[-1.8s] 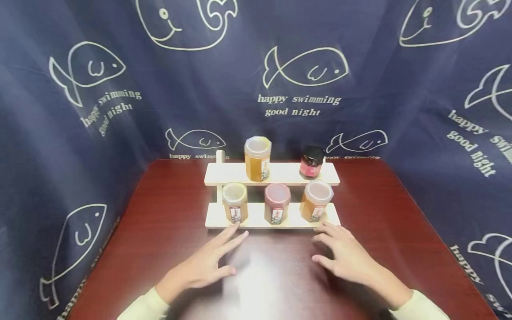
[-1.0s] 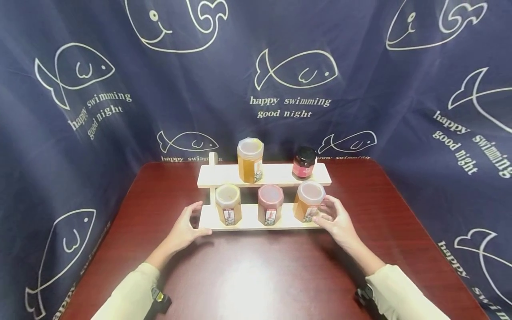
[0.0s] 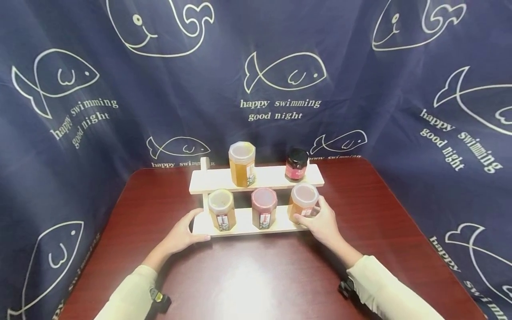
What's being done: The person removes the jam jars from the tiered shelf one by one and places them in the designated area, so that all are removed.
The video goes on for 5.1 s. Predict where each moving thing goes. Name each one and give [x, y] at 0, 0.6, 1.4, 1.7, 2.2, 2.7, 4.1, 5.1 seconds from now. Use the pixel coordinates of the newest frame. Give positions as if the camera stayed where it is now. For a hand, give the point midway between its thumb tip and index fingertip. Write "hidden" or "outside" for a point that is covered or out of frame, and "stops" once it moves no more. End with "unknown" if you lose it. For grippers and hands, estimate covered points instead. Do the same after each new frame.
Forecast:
orange jam jar with clear lid: [303, 203] [313, 205] [342, 190] [335, 181] [331, 181] stops
small black-lidded jar with pink label: [296, 165] [296, 165] [296, 165] [296, 165] [296, 165] [296, 165] [321, 166] [340, 204]
right hand: [306, 208] [317, 208] [345, 194] [338, 186] [333, 187] [341, 165] [324, 171] [345, 209]

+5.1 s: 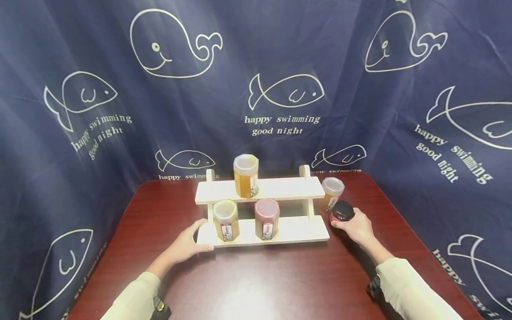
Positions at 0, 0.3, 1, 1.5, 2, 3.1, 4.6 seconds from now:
red jam jar: [266, 219] [266, 219] [266, 219] [266, 219] [266, 219] [266, 219] [296, 213]
right hand: [345, 219] [344, 220] [343, 221] [343, 221] [350, 200] [270, 219] [298, 216]

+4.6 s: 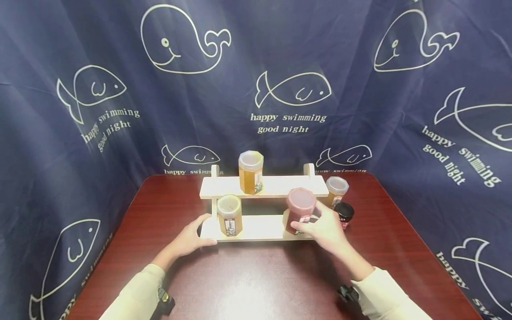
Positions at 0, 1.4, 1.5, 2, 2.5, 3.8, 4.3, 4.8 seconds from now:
red jam jar: [299, 211] [369, 188] [366, 187] [361, 190] [356, 192] stops
right hand: [302, 213] [373, 192] [371, 191] [365, 193] [360, 196] [298, 169] [266, 171] [257, 173]

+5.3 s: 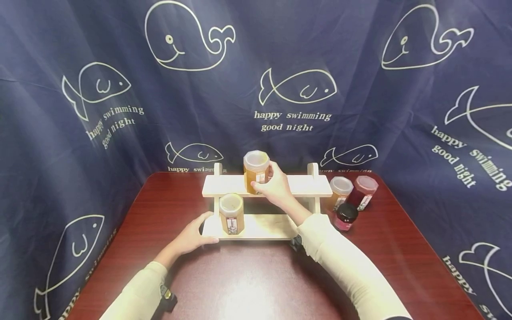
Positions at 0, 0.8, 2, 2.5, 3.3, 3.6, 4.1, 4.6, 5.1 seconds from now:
golden yellow jam jar: [257, 172] [299, 174] [377, 202] [372, 214] stops
right hand: [262, 173] [306, 176] [387, 202] [380, 216] [396, 190] [342, 196] [261, 220] [237, 218] [234, 216]

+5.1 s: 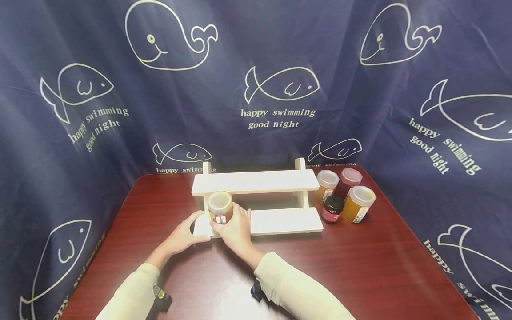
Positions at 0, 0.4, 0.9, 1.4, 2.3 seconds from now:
amber jam jar with yellowish lid: [222, 211] [224, 209] [247, 201] [302, 185] [396, 182]
right hand: [224, 214] [226, 212] [248, 206] [303, 190] [399, 183]

